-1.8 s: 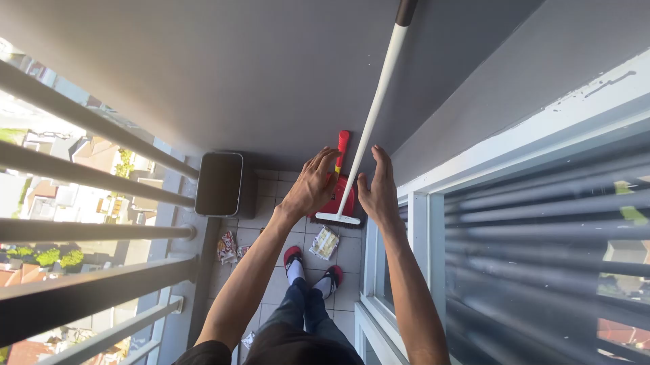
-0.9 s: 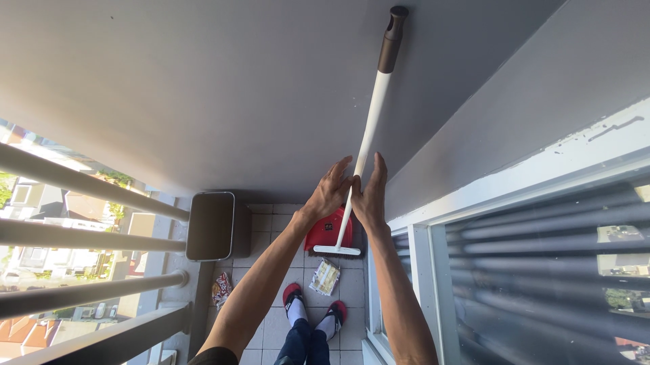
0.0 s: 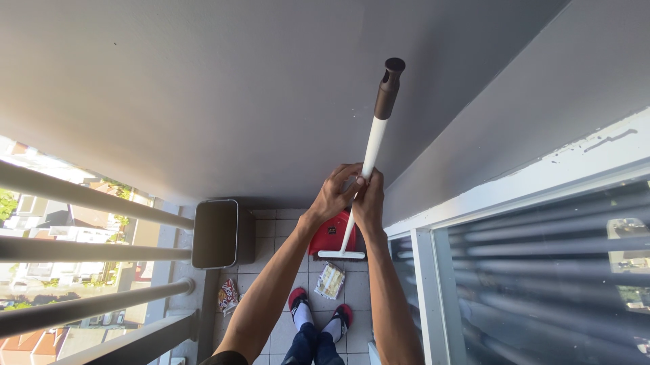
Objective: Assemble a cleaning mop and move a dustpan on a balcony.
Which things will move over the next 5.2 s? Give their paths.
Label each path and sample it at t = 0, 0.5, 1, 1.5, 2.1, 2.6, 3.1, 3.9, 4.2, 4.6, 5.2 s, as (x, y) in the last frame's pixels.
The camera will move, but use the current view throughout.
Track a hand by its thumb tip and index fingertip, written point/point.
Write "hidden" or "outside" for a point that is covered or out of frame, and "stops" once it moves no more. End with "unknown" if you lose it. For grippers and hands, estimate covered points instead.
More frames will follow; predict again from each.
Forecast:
white broom with brown grip: (364, 178) (363, 198) (367, 232) (372, 253) (357, 287) (318, 308) (242, 355) outside outside outside outside
left hand: (362, 181)/(365, 166) (359, 203)/(359, 192) (370, 236)/(366, 222) (382, 261)/(379, 241) (369, 301)/(362, 274) (327, 330)/(315, 299) outside/(227, 345) outside outside outside outside
right hand: (359, 177)/(364, 168) (352, 201)/(359, 193) (351, 232)/(365, 220) (350, 257)/(370, 241) (339, 281)/(356, 261) (305, 305)/(319, 282) (232, 364)/(241, 342) outside outside outside outside

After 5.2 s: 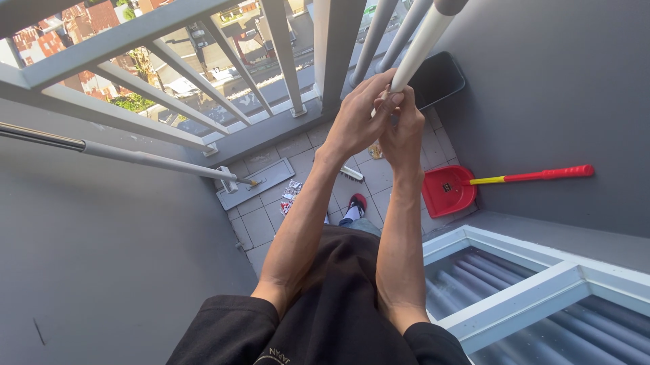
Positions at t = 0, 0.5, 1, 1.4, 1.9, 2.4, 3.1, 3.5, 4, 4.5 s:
white broom with brown grip: (388, 99) (369, 100) (354, 99) (340, 92) (331, 86) (323, 77) (314, 44) (308, 33) (299, 14) (297, 17)
left hand: (401, 97)/(403, 71) (378, 95)/(375, 71) (364, 96)/(356, 71) (349, 88)/(340, 66) (338, 82)/(329, 60) (329, 73)/(319, 50) (319, 34)/(308, 10) (310, 18)/outside outside (299, 4)/outside
right hand: (374, 98)/(384, 89) (360, 100)/(364, 89) (347, 101)/(346, 89) (335, 95)/(334, 87) (325, 91)/(325, 83) (318, 81)/(316, 70) (314, 46)/(307, 39) (306, 30)/(297, 16) (292, 14)/(291, 0) (288, 23)/outside

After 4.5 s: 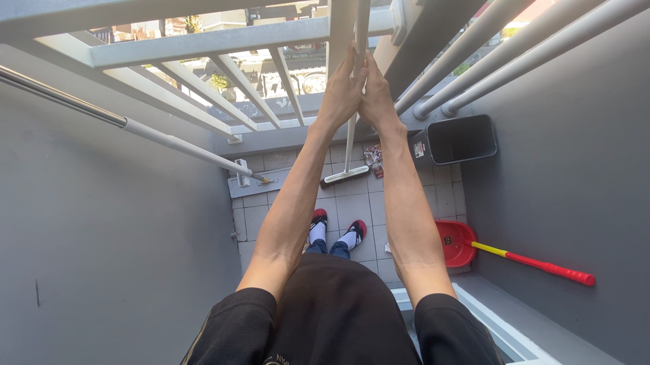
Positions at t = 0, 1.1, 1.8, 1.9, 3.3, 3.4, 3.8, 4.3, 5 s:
white broom with brown grip: (359, 77) (354, 96) (369, 130) (374, 139) (369, 183) (368, 181) (351, 172) (356, 173) (374, 165)
left hand: (365, 68)/(351, 37) (357, 91)/(348, 65) (368, 136)/(363, 116) (375, 144)/(368, 126) (372, 184)/(365, 162) (373, 181)/(364, 159) (351, 172)/(353, 157) (361, 172)/(361, 160) (382, 165)/(384, 151)
right hand: (349, 79)/(361, 47) (347, 93)/(357, 70) (364, 130)/(365, 117) (370, 138)/(369, 129) (359, 183)/(362, 172) (358, 179)/(362, 170) (350, 179)/(348, 168) (373, 164)/(368, 139) (385, 152)/(396, 133)

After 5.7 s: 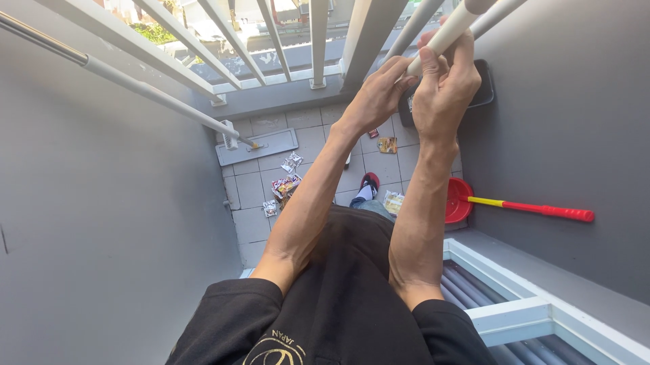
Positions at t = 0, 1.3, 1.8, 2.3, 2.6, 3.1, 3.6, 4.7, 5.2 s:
white broom with brown grip: (406, 73) (411, 83) (428, 79) (444, 67) (459, 68) (491, 80) (501, 87) (514, 82) (522, 105)
left hand: (415, 79)/(419, 64) (406, 70)/(429, 72) (432, 81)/(439, 58) (445, 72)/(446, 56) (462, 74)/(459, 60) (494, 87)/(486, 79) (497, 95)/(491, 87) (503, 99)/(517, 76) (518, 121)/(518, 110)
right hand: (425, 46)/(444, 21) (431, 51)/(448, 39) (441, 54)/(467, 39) (474, 35)/(475, 35) (495, 33)/(499, 33) (531, 44)/(537, 45) (545, 53)/(546, 56) (555, 52)/(564, 58) (567, 80)/(581, 87)

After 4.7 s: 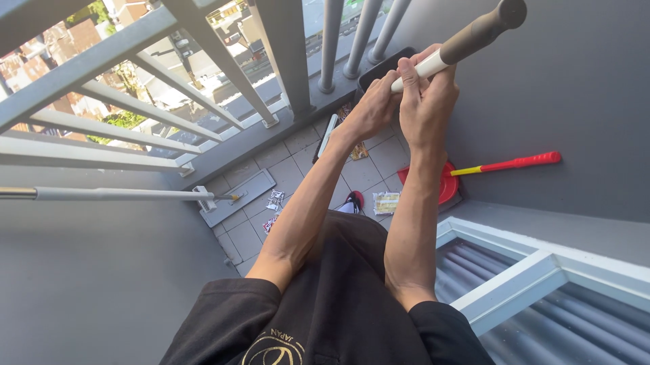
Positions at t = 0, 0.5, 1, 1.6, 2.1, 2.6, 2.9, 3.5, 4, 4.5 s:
white broom with brown grip: (396, 86) (413, 103) (422, 120) (416, 124) (409, 122) (416, 124) (426, 135) (438, 151) (450, 162) (464, 180)
left hand: (402, 99)/(405, 75) (422, 113)/(419, 103) (431, 134)/(426, 124) (421, 141)/(419, 126) (412, 139)/(410, 124) (416, 138)/(418, 125) (424, 148)/(426, 134) (434, 163)/(437, 150) (449, 171)/(445, 159) (463, 191)/(458, 178)
right hand: (404, 58)/(417, 59) (428, 76)/(443, 77) (440, 96)/(455, 99) (431, 97)/(449, 100) (432, 101)/(441, 104) (436, 112)/(442, 115) (446, 125)/(452, 127) (462, 145)/(466, 148) (479, 156)/(484, 160) (500, 175)/(503, 177)

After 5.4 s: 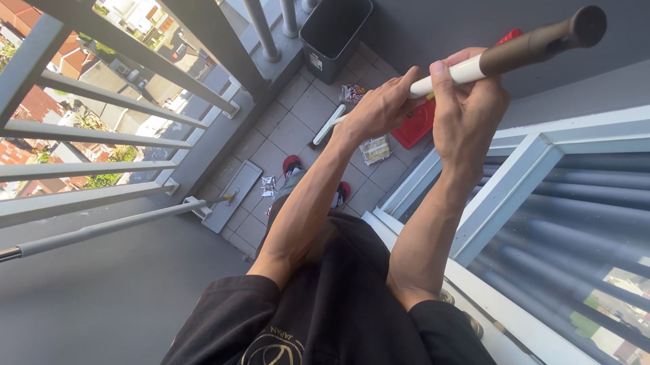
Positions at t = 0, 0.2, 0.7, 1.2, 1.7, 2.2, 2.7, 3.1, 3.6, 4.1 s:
white broom with brown grip: (414, 90) (402, 81) (364, 50) (335, 38) (329, 41) (343, 43) (363, 44) (369, 37) (369, 30) (381, 26)
left hand: (422, 104)/(417, 82) (409, 95)/(404, 74) (369, 70)/(368, 50) (344, 60)/(345, 41) (344, 60)/(339, 45) (360, 63)/(354, 52) (373, 63)/(370, 48) (380, 58)/(375, 43) (375, 55)/(374, 35) (383, 51)/(384, 30)
right hand: (438, 65)/(445, 66) (423, 57)/(431, 59) (377, 19)/(385, 20) (339, 6)/(345, 8) (337, 16)/(348, 8) (354, 16)/(363, 10) (374, 9)/(384, 1) outside outside outside

